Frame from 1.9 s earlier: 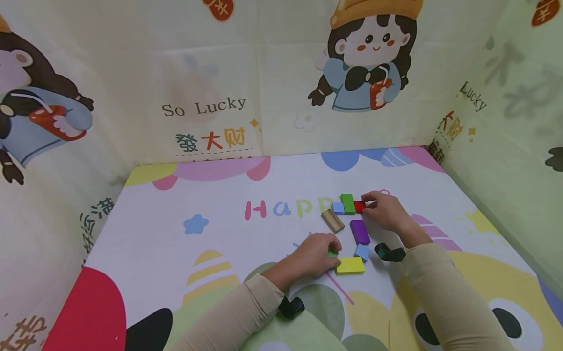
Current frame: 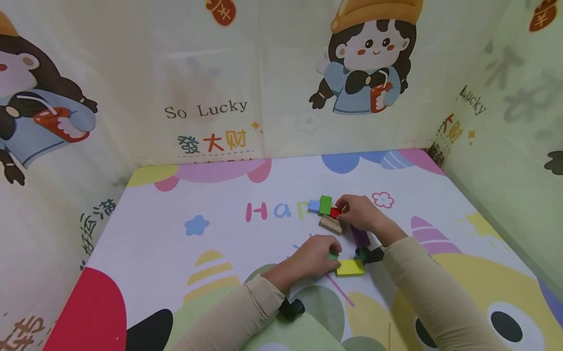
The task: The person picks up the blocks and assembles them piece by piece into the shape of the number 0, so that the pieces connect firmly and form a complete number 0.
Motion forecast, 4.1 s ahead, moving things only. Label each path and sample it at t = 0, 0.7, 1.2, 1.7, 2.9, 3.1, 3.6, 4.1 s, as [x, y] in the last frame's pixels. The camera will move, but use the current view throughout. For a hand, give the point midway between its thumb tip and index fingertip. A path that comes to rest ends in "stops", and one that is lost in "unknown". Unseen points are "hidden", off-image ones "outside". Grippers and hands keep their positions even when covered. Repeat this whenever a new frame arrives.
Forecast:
small red block: [335, 213] [338, 214] [337, 212] [337, 211] [348, 214] stops
right hand: [338, 214] [340, 213] [338, 211] [338, 211] [348, 214] stops

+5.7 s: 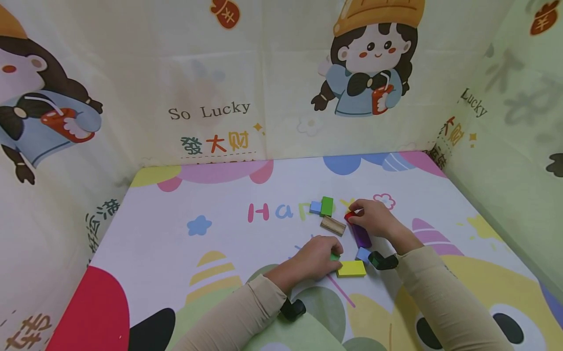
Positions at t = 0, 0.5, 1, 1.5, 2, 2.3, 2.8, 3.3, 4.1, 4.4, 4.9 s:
right hand: [350, 216] [350, 216] [349, 216] [354, 214] [356, 226] [359, 233] [360, 241] [363, 243] stops

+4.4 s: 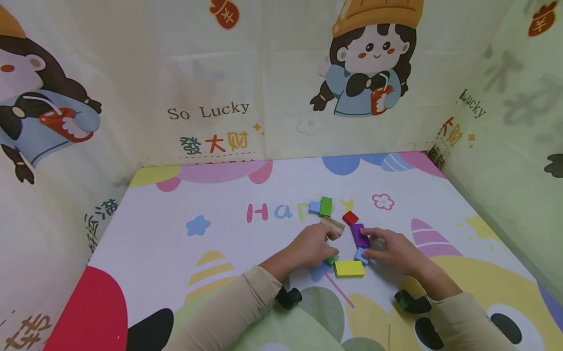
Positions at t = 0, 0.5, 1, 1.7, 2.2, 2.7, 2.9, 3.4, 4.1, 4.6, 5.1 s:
natural wooden block: [333, 225] [332, 226] [332, 226] [333, 225] [333, 225] [331, 227] [330, 229] [327, 231] [326, 232] [323, 235] [322, 236]
left hand: [339, 248] [330, 230] [330, 226] [334, 226] [334, 227] [331, 228] [331, 228] [328, 231] [328, 232] [326, 234] [324, 235]

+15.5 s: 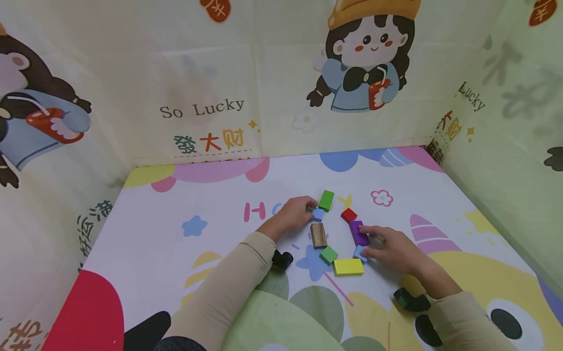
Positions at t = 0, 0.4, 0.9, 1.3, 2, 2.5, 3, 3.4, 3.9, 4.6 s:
left hand: [316, 212] [316, 213] [317, 214] [317, 214] [317, 215] [317, 215] [321, 220] [324, 231] [329, 243] [329, 246]

